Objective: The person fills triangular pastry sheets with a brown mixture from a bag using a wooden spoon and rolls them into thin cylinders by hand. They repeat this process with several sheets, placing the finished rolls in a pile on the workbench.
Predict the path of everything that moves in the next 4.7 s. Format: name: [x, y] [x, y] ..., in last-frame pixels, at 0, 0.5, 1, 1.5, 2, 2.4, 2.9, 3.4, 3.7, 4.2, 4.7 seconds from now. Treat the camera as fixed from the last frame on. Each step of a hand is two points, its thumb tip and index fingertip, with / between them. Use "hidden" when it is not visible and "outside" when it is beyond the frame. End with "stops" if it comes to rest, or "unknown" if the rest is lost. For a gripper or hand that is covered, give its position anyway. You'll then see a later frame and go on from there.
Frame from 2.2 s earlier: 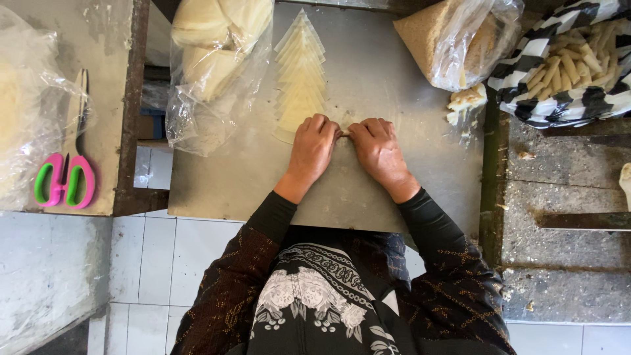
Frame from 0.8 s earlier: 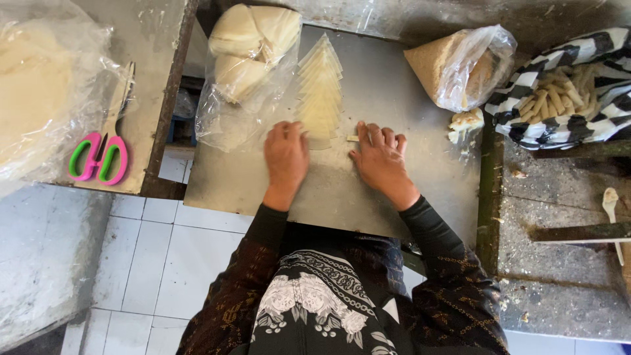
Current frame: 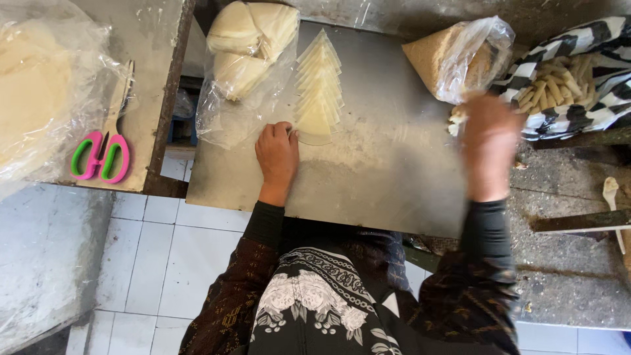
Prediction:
triangular pastry sheet: [317, 120] [317, 120] [317, 111] [405, 84] [367, 129] [366, 139] stops
small wooden spoon: [463, 91] [463, 91] [463, 91] [463, 91] [463, 91] [483, 83] [483, 81] [491, 80] [486, 102] [378, 142] [377, 138]
left hand: [297, 133]/[289, 128] [300, 129]/[293, 123] [304, 127]/[300, 119] [322, 137]/[322, 129] [348, 133]/[341, 125] [352, 137]/[347, 132] [353, 139]/[347, 133] [350, 140]/[346, 133] [348, 141]/[343, 134] stops
right hand: [480, 108]/[467, 113] [443, 117]/[432, 107] [323, 123]/[325, 118] [395, 98]/[393, 101] [362, 152]/[361, 142] [465, 94]/[480, 86] [478, 87]/[477, 90] [513, 99]/[506, 92] [505, 124]/[500, 117] [401, 147]/[395, 143] [399, 145]/[396, 141]

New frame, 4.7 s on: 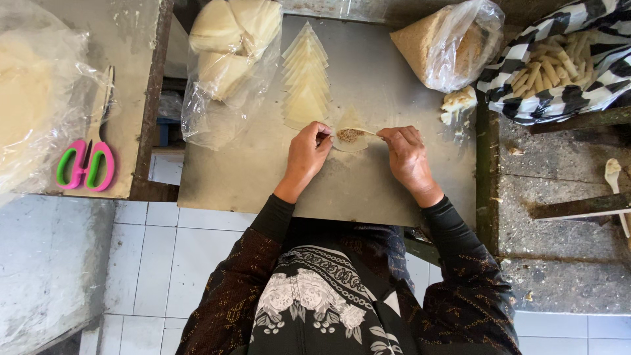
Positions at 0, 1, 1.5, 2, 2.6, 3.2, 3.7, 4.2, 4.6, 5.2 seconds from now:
small wooden spoon: [363, 132] [470, 61] [458, 78] stops
left hand: [332, 138]/[327, 132] [333, 134]/[332, 127] [334, 137]/[334, 123] [339, 141]/[337, 132] [339, 142]/[339, 134] [342, 151]/[351, 144] [342, 141]/[341, 133] [345, 148]/[344, 138] [345, 150]/[344, 141] [344, 137]/[343, 132]
right hand: [387, 138]/[383, 134] [468, 81]/[468, 75] [366, 153]/[368, 142] [365, 149]/[366, 146] [367, 146]/[368, 138] [368, 146]/[362, 136] [355, 142]/[354, 134] [351, 151]/[350, 139] [352, 146]/[352, 139] [358, 136]/[355, 131]

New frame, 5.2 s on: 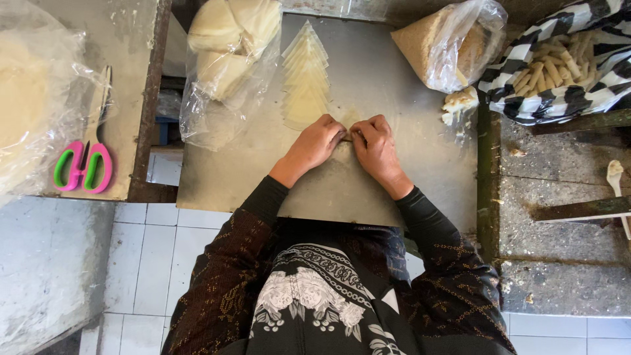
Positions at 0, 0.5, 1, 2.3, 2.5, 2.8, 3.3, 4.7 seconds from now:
triangular pastry sheet: [348, 133] [346, 132] [346, 130] [345, 122] [346, 121] [347, 116] [347, 120] [490, 59]
left hand: [343, 135]/[342, 130] [342, 138]/[339, 131] [342, 130]/[337, 125] [338, 122]/[337, 118] [341, 120]/[339, 117] [341, 117]/[339, 112] [337, 121]/[337, 116] [282, 125]/[271, 124]
right hand: [356, 133]/[354, 128] [348, 140]/[350, 134] [351, 135]/[353, 132] [354, 126]/[353, 118] [357, 124]/[353, 118] [356, 121]/[352, 114] [353, 122]/[353, 119] [512, 72]/[501, 86]

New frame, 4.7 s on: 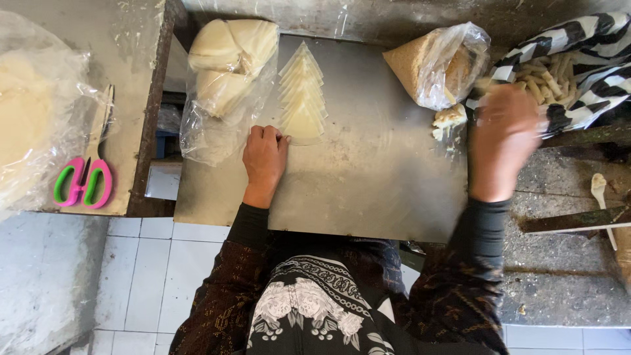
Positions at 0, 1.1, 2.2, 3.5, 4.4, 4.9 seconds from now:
triangular pastry sheet: [303, 120] [314, 121] [352, 136] [347, 156] [345, 159] [344, 163]
small wooden spoon: [449, 95] [449, 95] [449, 95] [461, 90] [397, 142] [357, 163]
left hand: [289, 140]/[278, 138] [300, 134]/[298, 129] [335, 152]/[334, 142] [334, 155]/[330, 150] [327, 162]/[321, 156] [327, 162]/[323, 158]
right hand: [506, 97]/[495, 109] [326, 120]/[324, 114] [352, 156]/[348, 149] [460, 97]/[457, 100] [419, 152]/[413, 149] [375, 166]/[374, 160]

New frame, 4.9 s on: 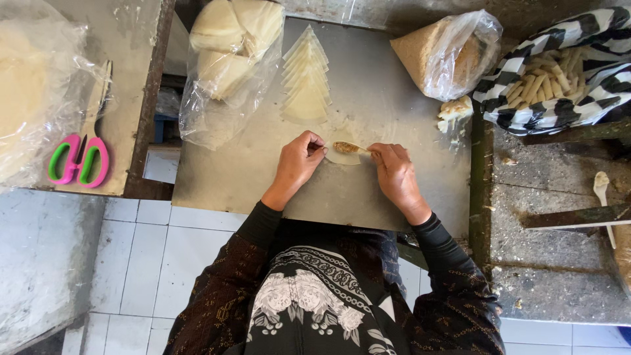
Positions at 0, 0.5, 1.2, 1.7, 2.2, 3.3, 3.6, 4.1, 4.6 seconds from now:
small wooden spoon: [356, 149] [354, 147] [479, 62] [456, 83] stops
left hand: [325, 148]/[321, 144] [326, 149]/[321, 144] [327, 147]/[323, 141] [328, 148]/[323, 139] [329, 151]/[326, 143] [337, 156]/[337, 150] [336, 164]/[337, 153] [337, 165]/[338, 154] [338, 155]/[340, 148]
right hand: [375, 153]/[374, 147] [375, 152]/[373, 146] [503, 70]/[499, 68] [365, 167]/[364, 157] [363, 165]/[360, 157] [349, 161]/[350, 152] [347, 170]/[346, 159] [350, 160]/[348, 154] [351, 153]/[349, 148]

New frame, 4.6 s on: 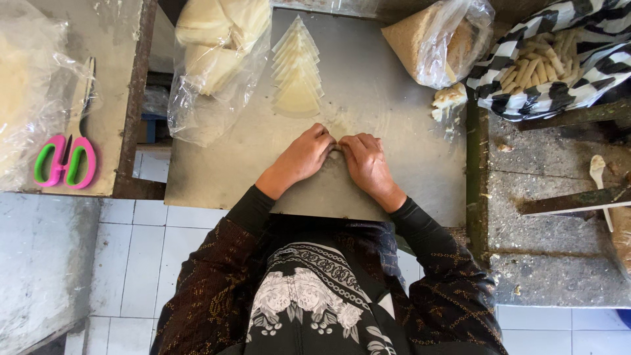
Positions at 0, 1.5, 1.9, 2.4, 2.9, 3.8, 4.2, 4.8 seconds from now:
triangular pastry sheet: [336, 143] [337, 141] [338, 137] [339, 133] [340, 140] [338, 123] [519, 55] hidden
left hand: [332, 149]/[334, 142] [335, 140]/[330, 136] [335, 139]/[329, 133] [336, 135]/[331, 130] [331, 141]/[328, 136] [285, 106]/[273, 103] [283, 108]/[272, 106] [286, 110]/[276, 107]
right hand: [345, 147]/[343, 142] [341, 145]/[341, 139] [345, 137]/[342, 133] [346, 137]/[344, 130] [349, 155]/[344, 138] [343, 127]/[343, 119] [526, 72]/[519, 76] [366, 111]/[362, 99]

